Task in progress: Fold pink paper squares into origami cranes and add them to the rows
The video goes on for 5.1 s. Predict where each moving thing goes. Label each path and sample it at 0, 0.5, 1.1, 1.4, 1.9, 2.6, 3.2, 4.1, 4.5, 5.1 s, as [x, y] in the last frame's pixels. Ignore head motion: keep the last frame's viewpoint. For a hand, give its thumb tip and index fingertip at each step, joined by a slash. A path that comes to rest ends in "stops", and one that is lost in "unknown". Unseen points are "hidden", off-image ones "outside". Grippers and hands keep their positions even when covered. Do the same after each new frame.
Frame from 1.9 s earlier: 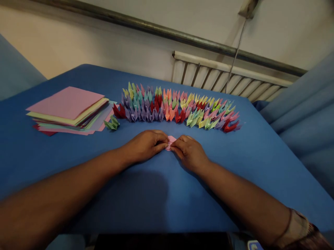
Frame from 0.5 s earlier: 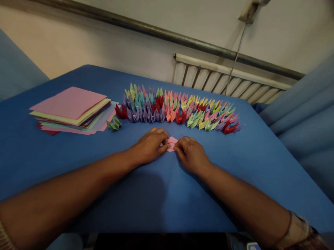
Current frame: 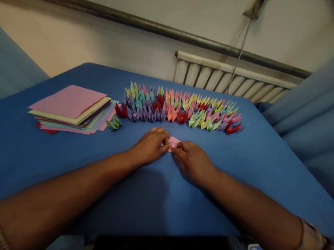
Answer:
left hand: [170, 146]/[167, 147] [166, 143]/[166, 140] [170, 139]/[171, 139] [169, 140]/[172, 141] [171, 147]/[173, 146] [171, 149]/[170, 149] [171, 139]/[171, 139] [169, 141]/[172, 135] [170, 144]/[173, 139] [172, 139]/[173, 139]
right hand: [176, 155]/[171, 150] [176, 157]/[170, 150] [174, 158]/[170, 152] [175, 158]/[171, 151] [175, 152]/[172, 150] [176, 146]/[175, 146] [177, 141]/[176, 142] [175, 143]/[178, 142] [175, 145]/[175, 140] [175, 138]/[174, 139]

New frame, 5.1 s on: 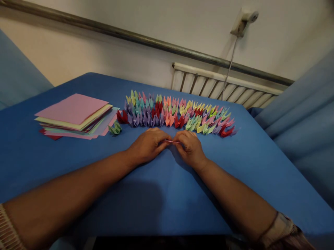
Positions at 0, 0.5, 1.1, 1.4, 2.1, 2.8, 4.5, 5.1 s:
pink paper crane, partly folded: [171, 142] [170, 144] [168, 147] [168, 147] [168, 147] [165, 148] [169, 149] [168, 149]
left hand: [170, 143]/[171, 142] [168, 143]/[167, 146] [165, 153]/[166, 153] [166, 148]/[165, 150] [167, 149]/[163, 148] [163, 144]/[162, 143] unknown
right hand: [173, 142]/[173, 142] [171, 146]/[170, 146] [169, 155]/[169, 153] [171, 151]/[172, 154] [173, 155]/[169, 153] [173, 162]/[169, 155] [173, 160]/[168, 154] [172, 149]/[171, 151]

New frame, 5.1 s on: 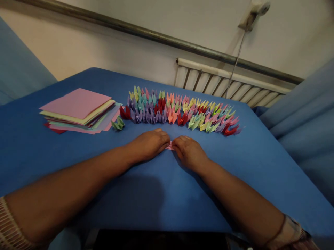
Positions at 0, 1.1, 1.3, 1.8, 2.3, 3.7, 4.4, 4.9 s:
pink paper crane, partly folded: [170, 146] [171, 147] [170, 147] [176, 134] [175, 143] [174, 139] stops
left hand: [170, 145]/[168, 148] [170, 144]/[171, 142] [172, 146]/[170, 145] [175, 136]/[169, 139] [177, 141]/[170, 149] [176, 138]/[170, 141] [174, 138]/[169, 132] [171, 137]/[174, 136]
right hand: [174, 146]/[173, 148] [173, 146]/[174, 144] [172, 146]/[174, 147] [176, 136]/[177, 134] [176, 138]/[177, 141] [176, 136]/[178, 143] [178, 137]/[180, 131] [178, 137]/[175, 136]

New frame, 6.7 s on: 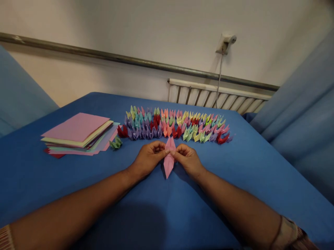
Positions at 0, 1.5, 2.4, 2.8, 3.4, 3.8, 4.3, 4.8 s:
pink paper crane, partly folded: [170, 156] [170, 157] [171, 144] [168, 150] [169, 151] [170, 151] [170, 152] [171, 145]
left hand: [172, 151]/[167, 152] [172, 151]/[169, 156] [173, 154]/[171, 150] [171, 149]/[168, 150] [172, 151]/[170, 150] [170, 150]/[165, 144] [170, 153]/[170, 150] [171, 149]/[167, 154]
right hand: [171, 151]/[176, 155] [176, 146]/[176, 157] [174, 153]/[173, 152] [173, 155]/[168, 150] [171, 152]/[173, 157] [173, 150]/[176, 150] [173, 151]/[172, 150] [173, 148]/[176, 153]

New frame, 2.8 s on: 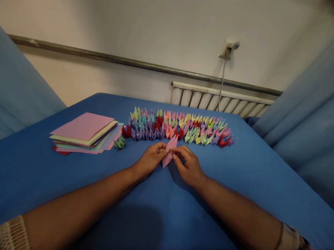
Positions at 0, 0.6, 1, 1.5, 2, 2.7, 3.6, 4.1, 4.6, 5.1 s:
pink paper crane, partly folded: [170, 151] [172, 152] [172, 152] [173, 153] [173, 146] [174, 149] [173, 155] [171, 157] [176, 151] [173, 146]
left hand: [174, 150]/[171, 151] [174, 152]/[172, 152] [172, 151]/[167, 145] [172, 154]/[172, 151] [174, 150]/[170, 155] [175, 153]/[168, 151] [173, 149]/[170, 155] [175, 151]/[170, 155] [176, 155]/[172, 156] [172, 152]/[170, 153]
right hand: [175, 156]/[171, 151] [174, 153]/[175, 158] [175, 151]/[178, 151] [175, 153]/[175, 151] [175, 149]/[178, 154] [175, 151]/[178, 157] [175, 152]/[179, 163] [174, 155]/[179, 165] [178, 148]/[180, 159] [176, 151]/[177, 155]

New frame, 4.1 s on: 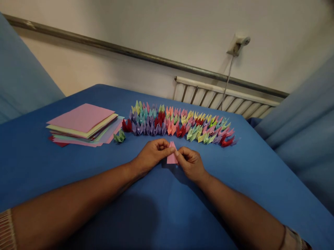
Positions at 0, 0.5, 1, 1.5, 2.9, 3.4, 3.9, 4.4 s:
pink paper crane, partly folded: [172, 154] [177, 148] [174, 143] [174, 145] [175, 149] [176, 146] [177, 145] [175, 147]
right hand: [176, 152]/[180, 162] [180, 145]/[181, 157] [178, 148]/[178, 152] [175, 149]/[177, 151] [176, 155]/[176, 154] [174, 152]/[177, 154] [177, 151]/[180, 154] [175, 154]/[176, 156]

